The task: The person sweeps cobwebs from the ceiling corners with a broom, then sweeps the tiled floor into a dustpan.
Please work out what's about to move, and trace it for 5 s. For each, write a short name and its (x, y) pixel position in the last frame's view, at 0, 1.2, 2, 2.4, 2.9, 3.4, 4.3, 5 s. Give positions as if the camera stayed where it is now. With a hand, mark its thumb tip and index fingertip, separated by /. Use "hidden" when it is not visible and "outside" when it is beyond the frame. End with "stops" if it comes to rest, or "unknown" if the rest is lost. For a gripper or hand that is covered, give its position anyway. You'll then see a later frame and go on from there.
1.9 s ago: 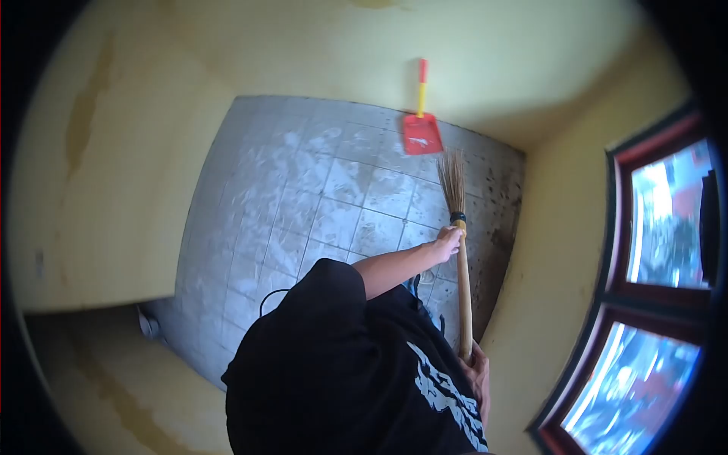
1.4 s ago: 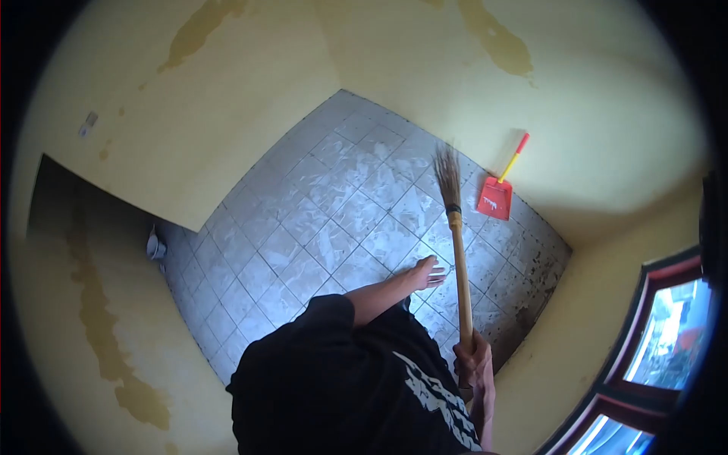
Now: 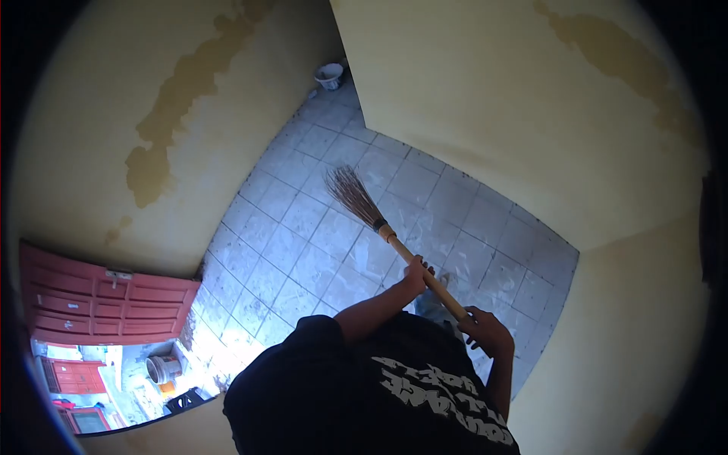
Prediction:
stick broom with wooden handle: (396, 243) (386, 127) (394, 145) (364, 147) (469, 172) (465, 168) (555, 248) (573, 281)
left hand: (420, 255)/(421, 261) (392, 146)/(391, 146) (401, 173)/(395, 169) (371, 170)/(365, 168) (468, 199)/(466, 196) (463, 195)/(456, 193) (542, 271)/(540, 262) (553, 295)/(555, 288)
right hand: (461, 328)/(466, 314) (393, 143)/(399, 140) (378, 176)/(393, 168) (353, 173)/(365, 169) (444, 186)/(456, 187) (447, 191)/(462, 191) (547, 276)/(549, 279) (554, 287)/(556, 293)

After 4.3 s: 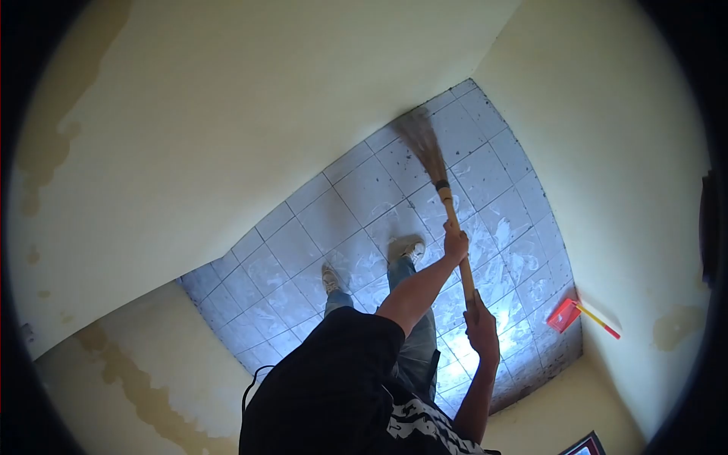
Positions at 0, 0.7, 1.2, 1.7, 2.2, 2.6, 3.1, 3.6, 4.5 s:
stick broom with wooden handle: (449, 208) (509, 189) (495, 178) (526, 209) (530, 203) (506, 169) (498, 254) (312, 426) (192, 398)
left hand: (463, 233)/(452, 222) (502, 219)/(496, 205) (486, 211)/(477, 199) (496, 241)/(494, 235) (434, 238)/(436, 229) (386, 269)/(390, 258) (380, 323)/(388, 310) (285, 412)/(286, 401) (212, 389)/(219, 380)
right hand: (467, 314)/(475, 294) (491, 280)/(501, 267) (486, 290)/(499, 268) (488, 296)/(498, 284) (502, 309)/(513, 290) (492, 246)/(499, 227) (476, 341)/(494, 313) (333, 435)/(334, 434) (223, 422)/(215, 401)

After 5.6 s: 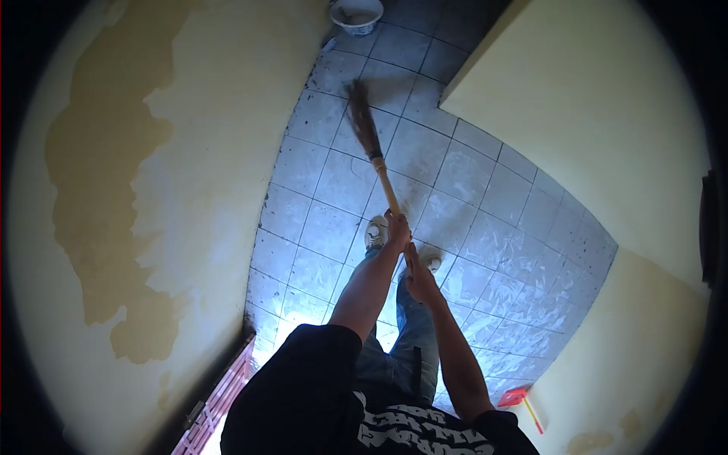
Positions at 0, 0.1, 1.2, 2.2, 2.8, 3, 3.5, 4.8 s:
stick broom with wooden handle: (383, 177) (372, 177) (354, 97) (369, 114) (345, 178) (353, 175) (298, 217) (361, 170)
left hand: (404, 214)/(395, 209) (398, 215)/(388, 210) (394, 115)/(389, 122) (424, 139)/(422, 146) (408, 190)/(400, 199) (431, 201)/(417, 200) (345, 217)/(348, 221) (359, 277)/(362, 271)
right hand: (410, 278)/(415, 243) (407, 281)/(411, 246) (427, 142)/(424, 130) (463, 195)/(458, 171) (423, 234)/(418, 214) (434, 255)/(428, 232) (353, 266)/(344, 248) (430, 228)/(426, 213)

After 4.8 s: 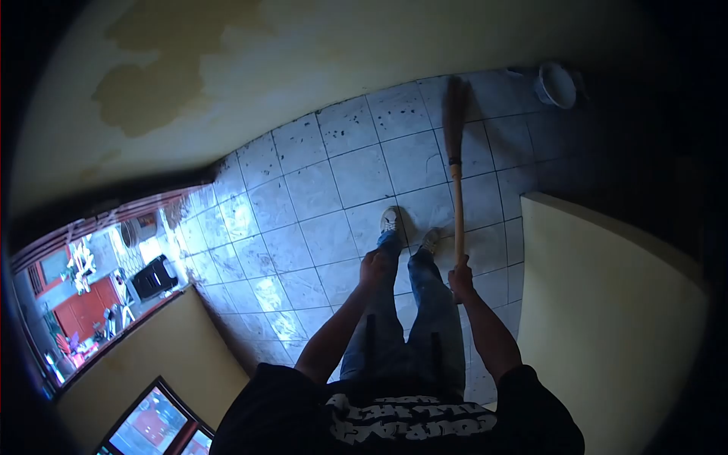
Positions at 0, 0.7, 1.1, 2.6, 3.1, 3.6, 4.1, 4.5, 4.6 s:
stick broom with wooden handle: (457, 183) (445, 215) (471, 203) (356, 249) (389, 222) (332, 237) (326, 226) (310, 249) (319, 251)
left hand: (381, 251)/(384, 248) (460, 256)/(460, 260) (468, 243)/(461, 246) (379, 292)/(377, 295) (390, 254)/(390, 262) (343, 273)/(348, 282) (336, 255)/(342, 264) (324, 286)/(330, 294) (333, 292)/(337, 300)
right hand: (453, 270)/(462, 260) (470, 318)/(475, 302) (442, 281)/(441, 290) (379, 333)/(385, 332) (369, 299)/(382, 287) (340, 321)/(349, 307) (328, 301)/(338, 293) (325, 335)/(336, 320) (331, 340)/(343, 326)

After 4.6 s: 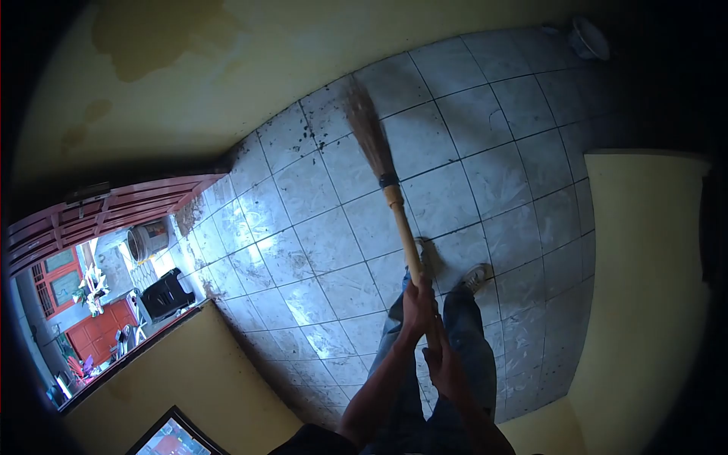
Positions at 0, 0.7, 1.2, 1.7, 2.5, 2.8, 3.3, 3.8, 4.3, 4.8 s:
stick broom with wooden handle: (398, 212) (420, 265) (475, 245) (560, 199) (441, 246) (498, 255) (506, 256) (417, 263) (518, 300) (414, 299)
left hand: (425, 273)/(430, 285) (456, 307)/(449, 309) (491, 303)/(490, 307) (555, 277)/(542, 268) (474, 297)/(470, 304) (522, 323)/(514, 322) (500, 302)/(491, 313) (439, 319)/(435, 327) (501, 339)/(489, 339) (440, 337)/(440, 344)
right hand: (428, 350)/(444, 325) (459, 357)/(465, 354) (486, 371)/(485, 371) (527, 326)/(526, 328) (476, 344)/(479, 339) (505, 362)/(507, 365) (467, 338)/(470, 340) (430, 363)/(432, 363) (459, 367)/(464, 363) (438, 372)/(443, 368)

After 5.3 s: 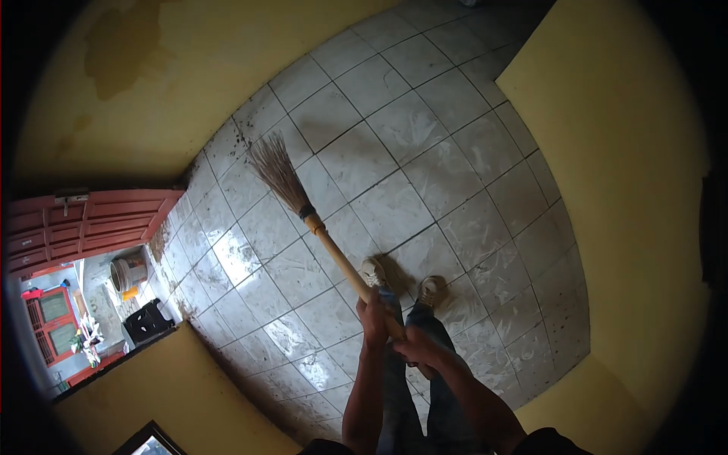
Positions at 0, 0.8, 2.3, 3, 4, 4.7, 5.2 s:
stick broom with wooden handle: (324, 238) (448, 225) (430, 256) (299, 322) (521, 297) (425, 301) (454, 296)
left hand: (377, 286)/(381, 294) (461, 268)/(456, 281) (441, 309)/(437, 311) (347, 348)/(348, 353) (510, 343)/(503, 349) (454, 342)/(451, 348) (454, 336)/(450, 343)
right hand: (393, 346)/(398, 347) (447, 326)/(454, 325) (412, 351)/(423, 354) (367, 389)/(376, 390) (479, 376)/(480, 379) (452, 380)/(455, 377) (431, 369)/(438, 365)

